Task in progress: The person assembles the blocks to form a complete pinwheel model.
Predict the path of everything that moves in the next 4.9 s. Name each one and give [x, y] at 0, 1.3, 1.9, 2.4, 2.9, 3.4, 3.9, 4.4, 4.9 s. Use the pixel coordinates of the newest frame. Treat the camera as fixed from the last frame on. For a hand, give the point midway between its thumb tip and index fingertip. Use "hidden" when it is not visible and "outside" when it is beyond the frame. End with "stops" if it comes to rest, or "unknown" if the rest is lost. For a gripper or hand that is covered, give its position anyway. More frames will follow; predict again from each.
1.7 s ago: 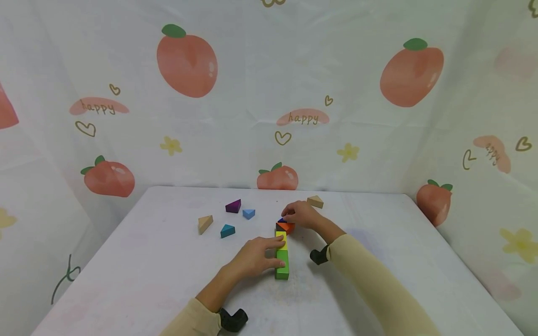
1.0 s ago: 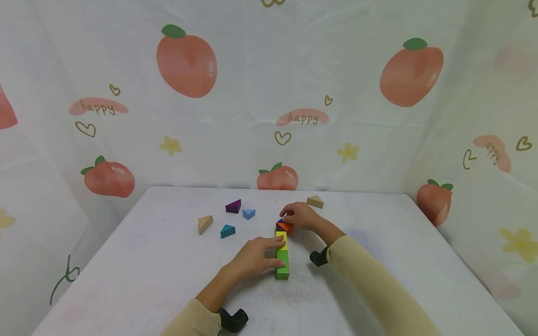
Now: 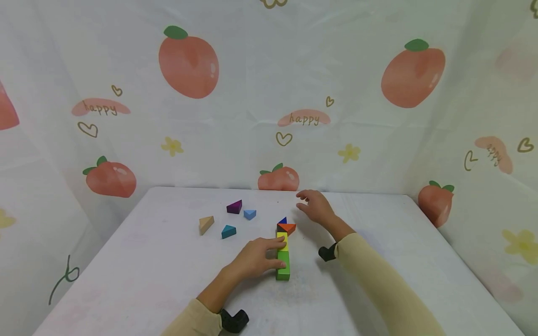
natural wood triangular block: hidden [311, 202] [311, 202] [312, 205] [306, 202] [297, 202] [290, 204] [288, 207] [287, 207]
right hand: [295, 202] [311, 206] [314, 205] [312, 205] [305, 202] [297, 202] [289, 205] stops

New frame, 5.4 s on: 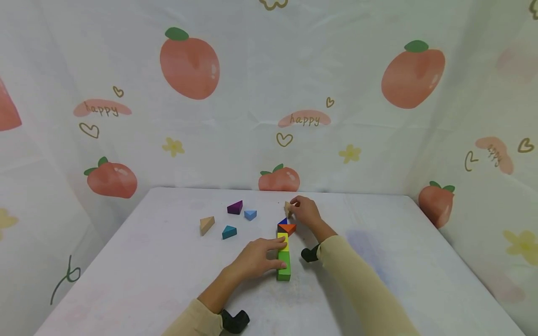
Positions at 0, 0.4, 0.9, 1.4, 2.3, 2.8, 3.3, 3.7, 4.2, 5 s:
right hand: [287, 207] [285, 208] [281, 211] [279, 214] [279, 216] [280, 215] [285, 212] [289, 220] [289, 241] [280, 252]

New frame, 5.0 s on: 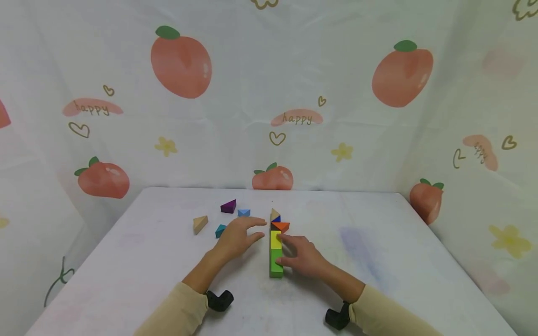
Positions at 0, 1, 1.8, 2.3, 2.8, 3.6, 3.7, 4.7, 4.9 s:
light blue triangular block: [244, 213] [243, 213] [248, 217] [253, 218] [258, 219] [265, 220] stops
left hand: [263, 230] [245, 214] [247, 216] [249, 217] [254, 218] [261, 218] stops

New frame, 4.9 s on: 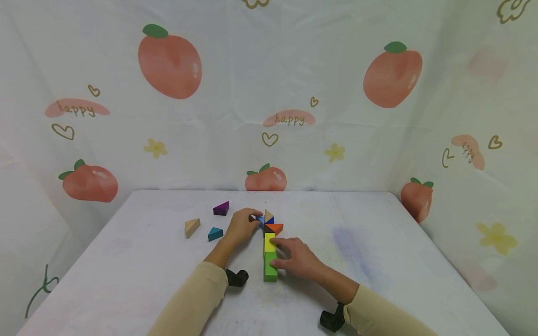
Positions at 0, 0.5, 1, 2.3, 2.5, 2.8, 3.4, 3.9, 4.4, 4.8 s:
left hand: [258, 220] [258, 220] [258, 220] [257, 219] [254, 217] [246, 211] [231, 207] [224, 212] [220, 212] [223, 206]

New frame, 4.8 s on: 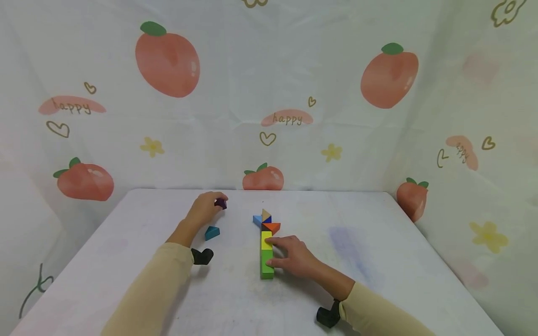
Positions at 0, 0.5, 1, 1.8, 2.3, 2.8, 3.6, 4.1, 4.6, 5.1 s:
purple triangular block: [220, 203] [228, 205] [235, 209] [243, 223] [244, 228] [244, 228] [251, 224] stops
left hand: [221, 205] [229, 206] [236, 211] [244, 225] [244, 223] [241, 226] [247, 226] [249, 225] stops

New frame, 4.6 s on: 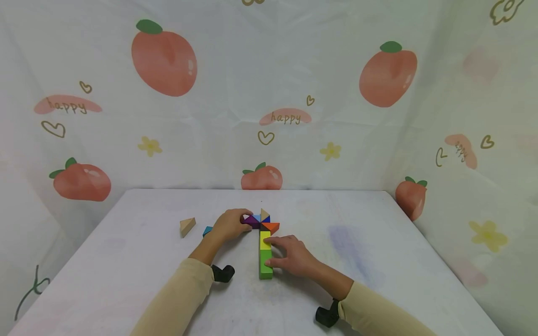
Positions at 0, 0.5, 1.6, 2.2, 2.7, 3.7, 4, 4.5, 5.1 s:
teal triangular block: [207, 231] [207, 231] [207, 231] [207, 231] [210, 233] [220, 228] [229, 228] [243, 228] [250, 233]
left hand: [249, 223] [249, 222] [229, 213] [215, 220] [208, 229] [216, 229] [225, 228] [241, 228] [247, 233]

